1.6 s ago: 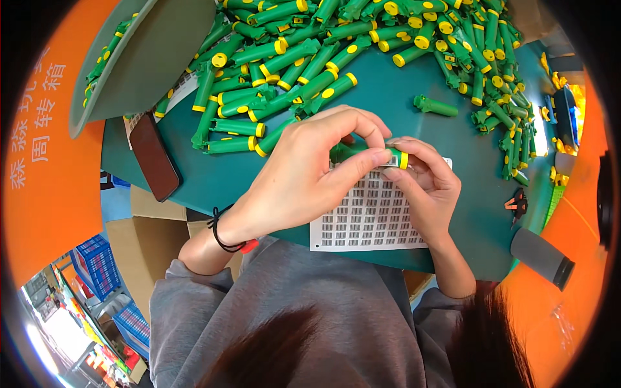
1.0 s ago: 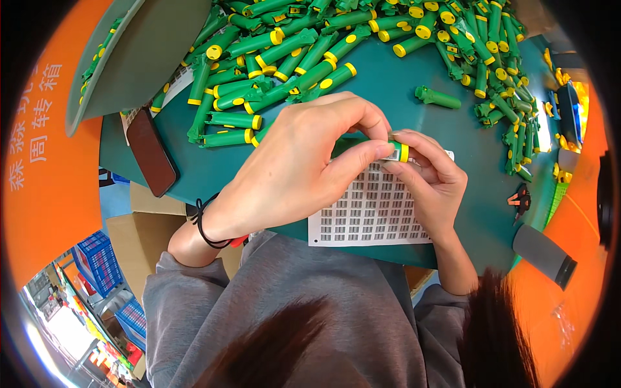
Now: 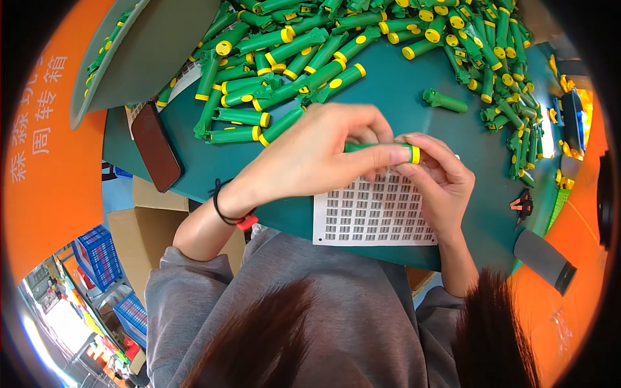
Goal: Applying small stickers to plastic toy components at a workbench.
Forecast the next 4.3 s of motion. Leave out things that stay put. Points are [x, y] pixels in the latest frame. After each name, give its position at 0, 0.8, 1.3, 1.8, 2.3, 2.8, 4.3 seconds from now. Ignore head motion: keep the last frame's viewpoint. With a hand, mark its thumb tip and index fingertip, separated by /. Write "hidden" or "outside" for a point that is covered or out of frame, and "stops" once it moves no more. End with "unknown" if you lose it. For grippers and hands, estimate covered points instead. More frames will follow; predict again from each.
white barcode sticker sheet: [376, 206] [372, 197] [361, 203] stops
green toy tube with yellow cap: [325, 74] [325, 74] [325, 74] [325, 74] [380, 143] [381, 158] [374, 157]
green toy tube with yellow cap: [339, 83] [339, 83] [339, 83] [340, 86] [339, 99] stops
small barcode sticker: hidden hidden hidden hidden hidden [404, 166] [389, 158]
left hand: [393, 139]/[388, 141] [250, 74]/[243, 42] [340, 170]/[356, 155] [324, 138]/[318, 124] [368, 152]/[360, 100] [389, 164]/[390, 156] [392, 143]/[371, 170]
right hand: [400, 168]/[407, 135] [391, 158]/[396, 147] [389, 154]/[390, 152] [369, 89]/[362, 68] [401, 162]/[405, 129] [394, 178]/[398, 142] [391, 176]/[393, 138]

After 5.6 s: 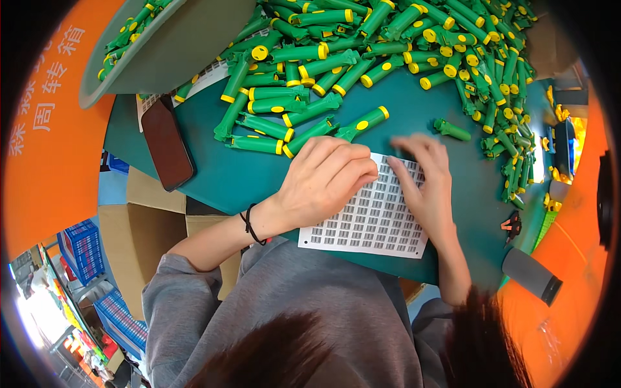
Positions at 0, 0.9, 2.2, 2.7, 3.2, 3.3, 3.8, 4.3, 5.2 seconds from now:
white barcode sticker sheet: [367, 206] [375, 212] [375, 212] [362, 206] [368, 211] [370, 209] [380, 206] stops
green toy tube with yellow cap: [364, 123] [393, 171] [398, 180] outside hidden hidden hidden hidden hidden
green toy tube with yellow cap: hidden hidden hidden hidden hidden hidden hidden [416, 165] [411, 178]
small barcode sticker: hidden hidden hidden hidden hidden hidden [379, 167] [425, 173] [426, 185]
left hand: [362, 174]/[369, 166] [396, 173]/[397, 164] [412, 167]/[398, 188] outside [365, 179]/[376, 165] [363, 179]/[376, 166] [372, 171]/[373, 162] [410, 167]/[410, 158] [413, 179]/[412, 168]
right hand: [395, 162]/[395, 152] [409, 186]/[415, 152] [405, 195]/[411, 160] [397, 179]/[404, 164] [403, 171]/[402, 168] [402, 171]/[401, 167] [456, 79]/[450, 59] [425, 183]/[437, 157] [417, 198]/[431, 168]

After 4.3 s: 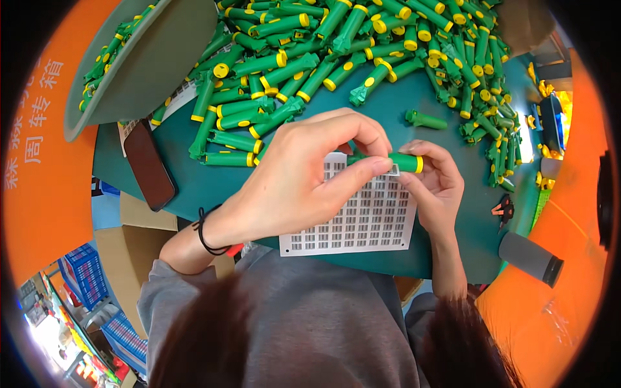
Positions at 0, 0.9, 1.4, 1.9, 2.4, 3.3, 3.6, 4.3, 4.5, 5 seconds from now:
green toy tube with yellow cap: [388, 162] [381, 176] [380, 181] [83, 26] hidden hidden hidden hidden hidden hidden
green toy tube with yellow cap: [371, 82] [371, 82] [371, 82] [371, 82] [371, 82] [376, 96] [389, 173] [382, 171] stops
small barcode sticker: hidden hidden hidden hidden hidden [357, 144] [393, 191] [399, 178] stops
left hand: [374, 166]/[373, 157] [382, 177]/[379, 167] [398, 176]/[385, 179] [71, 36]/[78, 28] [350, 180]/[361, 165] [344, 147]/[338, 139] [375, 180]/[376, 170] [384, 176]/[383, 167] stops
right hand: [399, 178]/[408, 151] [392, 195]/[402, 163] [396, 198]/[405, 166] [384, 177]/[394, 155] [386, 171]/[386, 166] [383, 110]/[372, 88] [394, 166]/[379, 149] [391, 187]/[396, 155] stops

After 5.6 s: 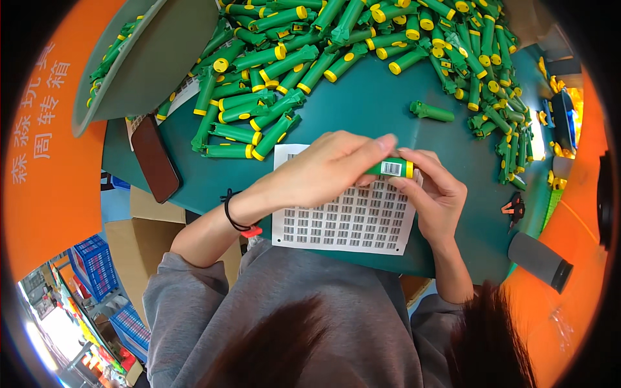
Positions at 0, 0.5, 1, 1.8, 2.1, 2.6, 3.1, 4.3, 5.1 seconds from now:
green toy tube with yellow cap: [382, 168] [401, 206] [344, 108] hidden hidden hidden hidden hidden hidden
small barcode sticker: [391, 169] [411, 205] hidden hidden hidden hidden hidden hidden hidden
left hand: [395, 159]/[379, 178] [414, 211]/[410, 209] [300, 113]/[317, 107] [365, 174]/[373, 162] [368, 170]/[370, 157] [367, 169]/[368, 155] [356, 168]/[367, 161] [350, 167]/[366, 158] [360, 161]/[364, 154]
right hand: [395, 181]/[399, 148] [485, 155]/[438, 94] [429, 147]/[409, 122] [397, 156]/[405, 143] [397, 155]/[407, 142] [395, 154]/[406, 142] [394, 154]/[403, 144] [386, 171]/[396, 142] [394, 169]/[406, 145]

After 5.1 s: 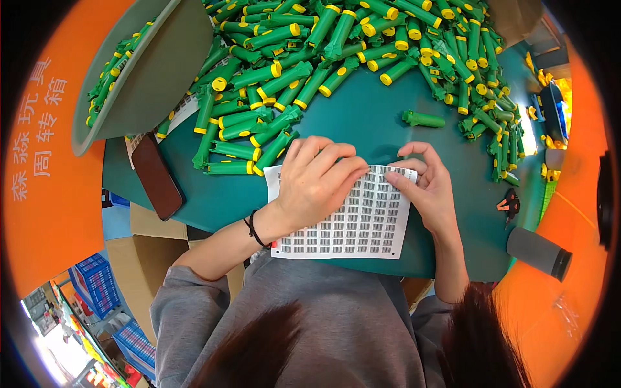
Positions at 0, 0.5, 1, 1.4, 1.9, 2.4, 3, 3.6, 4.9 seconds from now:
white barcode sticker sheet: [342, 213] [348, 212] [336, 197] [340, 207] stops
green toy tube with yellow cap: hidden hidden hidden hidden hidden [377, 136] [390, 172] [389, 173] [378, 180]
small barcode sticker: hidden hidden hidden [369, 178] [361, 154] [371, 147] [376, 94] [394, 144] [401, 184]
left hand: [356, 171]/[361, 164] [351, 179]/[349, 169] [359, 182]/[354, 163] [357, 182]/[356, 173] [353, 158]/[349, 155] [357, 151]/[351, 145] [371, 168]/[362, 104] [375, 189]/[374, 137] [383, 186]/[380, 177]
right hand: [390, 176]/[400, 152] [387, 175]/[379, 160] [382, 182]/[372, 173] [380, 186]/[370, 177] [381, 74]/[399, 60] [422, 140]/[425, 122] [391, 188]/[395, 160] [402, 187]/[399, 157] [389, 199]/[398, 163]

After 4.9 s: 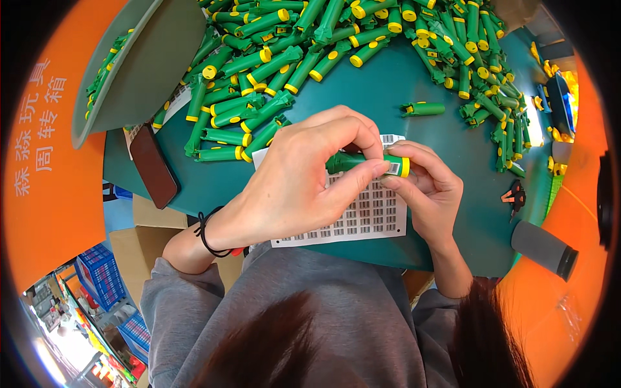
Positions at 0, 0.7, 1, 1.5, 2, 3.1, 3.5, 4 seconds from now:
white barcode sticker sheet: [349, 209] [349, 209] [349, 209] [349, 209] [336, 198] [329, 201] [325, 190] [325, 190]
green toy tube with yellow cap: [369, 164] [369, 165] [367, 162] [342, 145] hidden hidden hidden hidden
small barcode sticker: hidden hidden hidden hidden hidden [371, 144] [357, 130] [340, 112]
left hand: [373, 170]/[369, 160] [373, 172]/[370, 160] [377, 161]/[367, 144] [353, 134]/[358, 138] [339, 135]/[349, 117] [361, 148]/[359, 139] [343, 134]/[338, 124] [322, 118]/[319, 110]
right hand: [382, 185]/[391, 147] [382, 184]/[390, 148] [385, 186]/[390, 152] [378, 178]/[382, 137] [395, 149]/[395, 141] [393, 154]/[392, 147] [398, 112]/[398, 93] [395, 109]/[398, 86]

